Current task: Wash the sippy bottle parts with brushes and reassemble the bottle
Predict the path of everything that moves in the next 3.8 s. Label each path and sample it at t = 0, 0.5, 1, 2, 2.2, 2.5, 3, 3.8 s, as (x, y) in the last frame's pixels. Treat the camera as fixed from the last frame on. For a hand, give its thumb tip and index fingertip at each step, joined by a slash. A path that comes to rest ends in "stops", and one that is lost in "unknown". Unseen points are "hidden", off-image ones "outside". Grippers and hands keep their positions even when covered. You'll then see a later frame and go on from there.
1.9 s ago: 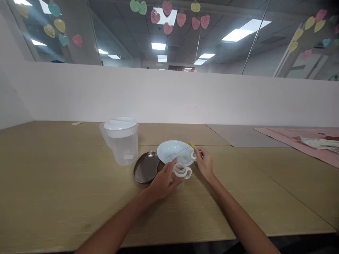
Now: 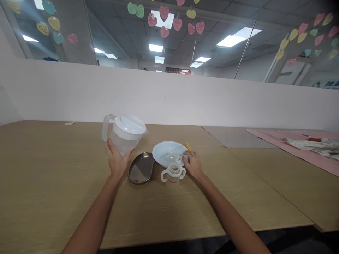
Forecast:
translucent plastic pitcher with white lid: (126, 135) (136, 139) (136, 139) (135, 139) (136, 136) (144, 137) (149, 145) (115, 137)
left hand: (134, 148)/(109, 139) (143, 153)/(127, 138) (143, 153)/(130, 138) (142, 153)/(127, 138) (142, 152)/(119, 138) (145, 157)/(124, 138) (146, 161)/(134, 144) (127, 147)/(100, 142)

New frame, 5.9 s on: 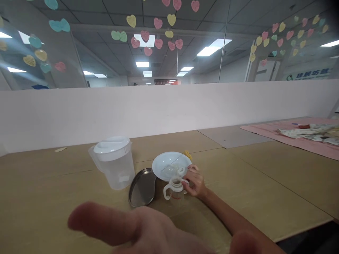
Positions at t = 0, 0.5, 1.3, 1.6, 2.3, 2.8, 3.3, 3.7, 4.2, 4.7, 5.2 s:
yellow sponge brush with green handle: (189, 156) (189, 156) (192, 159) (191, 158) (185, 151) (182, 155) (185, 162) (184, 160) (183, 159) (183, 158) (186, 156)
thin straw with white weighted ball: hidden hidden hidden hidden (167, 151) (167, 148) (167, 150) (152, 169) hidden hidden hidden
clear dome bottle cap: hidden hidden hidden hidden (168, 169) (168, 169) (168, 169) (168, 169) (168, 169) (169, 160) (169, 152)
right hand: (183, 182)/(185, 184) (197, 162)/(193, 166) (196, 167)/(196, 165) (194, 165)/(195, 164) (195, 166)/(191, 159) (194, 168)/(188, 162) (199, 166)/(195, 170) stops

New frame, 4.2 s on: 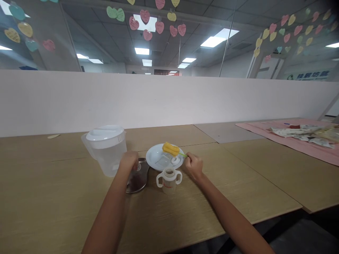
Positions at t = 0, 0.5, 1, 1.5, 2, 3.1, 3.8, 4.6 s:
clear dome bottle cap: (160, 158) (162, 151) (163, 143) (164, 147) (167, 147) stops
left hand: (136, 169)/(136, 168) (163, 161)/(162, 162) (164, 149)/(166, 138) (161, 154)/(172, 137) (171, 155)/(172, 143) (173, 158)/(178, 146) (172, 158)/(177, 147) (170, 157)/(175, 145)
right hand: (189, 158)/(186, 161) (189, 159)/(186, 161) (190, 157)/(187, 161) (186, 159)/(184, 158) (184, 157)/(184, 158) (181, 158)/(184, 165) (180, 160)/(187, 167) (180, 157)/(185, 165)

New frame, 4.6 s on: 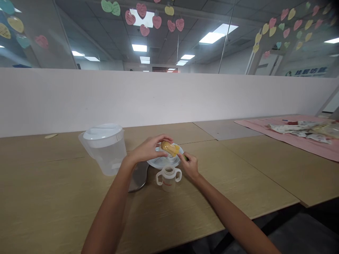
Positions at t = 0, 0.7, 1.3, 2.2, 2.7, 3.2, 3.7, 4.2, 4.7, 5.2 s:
clear dome bottle cap: hidden hidden hidden hidden hidden (142, 146) (134, 167) (141, 165) stops
left hand: (169, 155)/(174, 143) (170, 159)/(176, 144) (170, 160)/(175, 145) (171, 159)/(178, 146) (168, 159)/(175, 145) (147, 152)/(149, 138) (141, 165)/(140, 157) (142, 161)/(146, 151) (163, 163)/(165, 163) unknown

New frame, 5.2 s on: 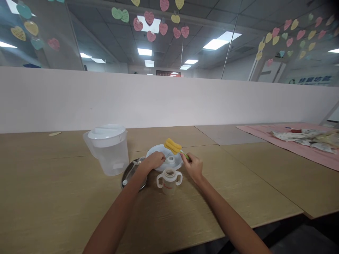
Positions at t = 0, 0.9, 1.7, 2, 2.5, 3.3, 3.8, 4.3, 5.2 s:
translucent silicone nipple: hidden (150, 147) (141, 177) stops
white screw collar ring: (171, 160) (171, 160) (171, 160) (171, 160) (168, 160) (172, 142) (160, 141) (139, 169) (136, 167)

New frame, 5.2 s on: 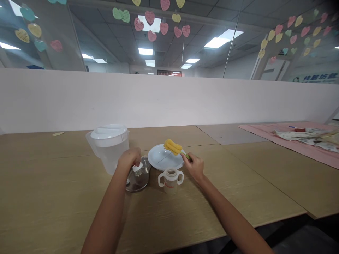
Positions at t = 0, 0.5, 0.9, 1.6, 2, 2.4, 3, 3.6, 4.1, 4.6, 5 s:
clear sippy bottle with white handles: (171, 181) (171, 181) (171, 181) (171, 181) (171, 181) (171, 180) (162, 145) (156, 147) (157, 149) (164, 152) (181, 186)
yellow sponge brush with green handle: (179, 150) (178, 150) (178, 150) (178, 150) (180, 149) (184, 145) (183, 144) (173, 150) (172, 151) (188, 144) hidden
white screw collar ring: (138, 167) (138, 172) (138, 172) (142, 175) stops
left hand: (137, 166)/(137, 165) (138, 170)/(139, 168) (137, 169)/(139, 167) (145, 167)/(142, 169) (174, 179)/(176, 163) (175, 187)/(181, 172) (167, 153)/(168, 138) (160, 150)/(165, 145) (160, 152)/(167, 148) (169, 155)/(167, 139) (187, 184)/(188, 167)
right hand: (182, 155)/(188, 163) (182, 155)/(187, 163) (182, 156)/(187, 163) (182, 156)/(187, 163) (184, 155)/(189, 163) (188, 153)/(189, 159) (192, 153)/(188, 147) (188, 155)/(181, 150) (187, 156)/(180, 151) (196, 155)/(195, 152) (188, 163)/(188, 163)

